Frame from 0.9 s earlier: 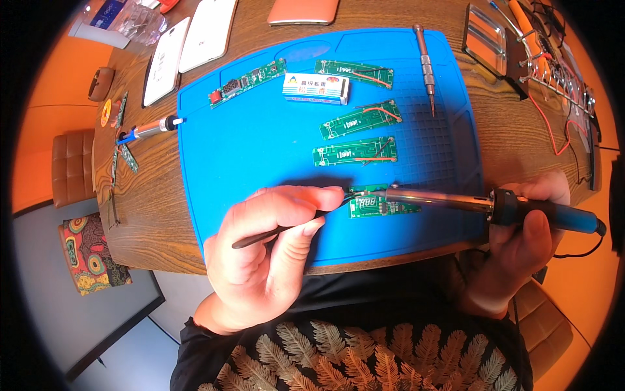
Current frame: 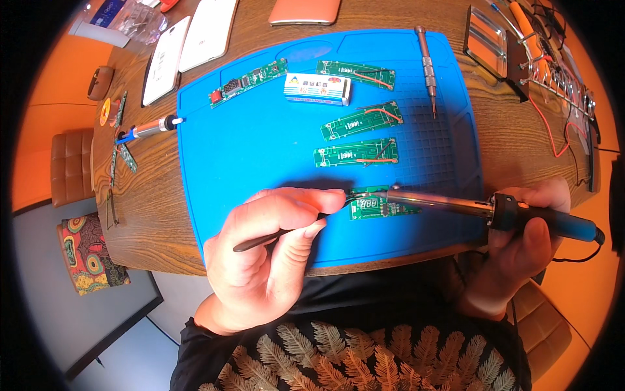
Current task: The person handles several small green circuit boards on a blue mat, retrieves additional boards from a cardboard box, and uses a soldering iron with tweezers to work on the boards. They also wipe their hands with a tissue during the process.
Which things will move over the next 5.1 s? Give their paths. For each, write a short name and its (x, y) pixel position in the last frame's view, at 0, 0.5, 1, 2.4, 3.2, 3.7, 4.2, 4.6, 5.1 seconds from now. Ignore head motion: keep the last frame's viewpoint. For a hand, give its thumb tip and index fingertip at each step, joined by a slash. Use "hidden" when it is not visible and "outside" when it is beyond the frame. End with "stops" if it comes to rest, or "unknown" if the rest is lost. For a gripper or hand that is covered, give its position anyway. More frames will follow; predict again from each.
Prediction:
soldering iron with blue and black handle: (495, 211) (495, 212) (494, 212) (494, 213) (524, 250) (551, 179) (564, 170) (571, 175) (547, 191)
black tweezers: (292, 227) (292, 227) (292, 228) (292, 226) (308, 242) (310, 225) (297, 186) (313, 191) (341, 211)
left hand: (320, 226)/(308, 212) (320, 224)/(306, 211) (318, 226)/(306, 213) (319, 224)/(307, 212) (335, 225)/(331, 222) (324, 224)/(313, 208) (291, 195)/(283, 167) (314, 197)/(307, 176) (358, 217)/(348, 193)
right hand: (541, 228)/(532, 188) (538, 228)/(532, 190) (543, 228)/(532, 191) (542, 231)/(531, 193) (542, 311)/(561, 238) (591, 178)/(578, 163) (578, 147)/(584, 153) (598, 142)/(583, 151) (597, 170)/(576, 179)

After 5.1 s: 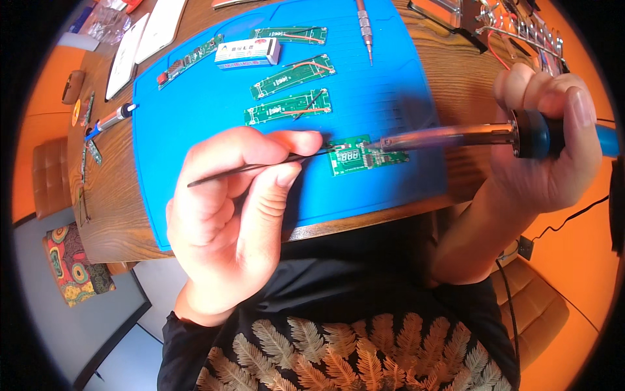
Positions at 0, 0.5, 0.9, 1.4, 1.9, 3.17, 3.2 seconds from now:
soldering iron with blue and black handle: (520, 134) (504, 135) (496, 135) stops
black tweezers: (264, 164) (270, 167) (277, 167) stops
left hand: (287, 173)/(266, 142) (293, 176)/(275, 148) (297, 175)/(280, 147) (299, 176)/(284, 148) (296, 173)/(280, 149) (299, 176)/(287, 148) (300, 176)/(288, 148)
right hand: (575, 102)/(552, 117) (557, 105)/(534, 118) (550, 104)/(530, 118) (549, 106)/(528, 121) (553, 104)/(530, 118) (546, 99)/(527, 114) (545, 100)/(527, 114)

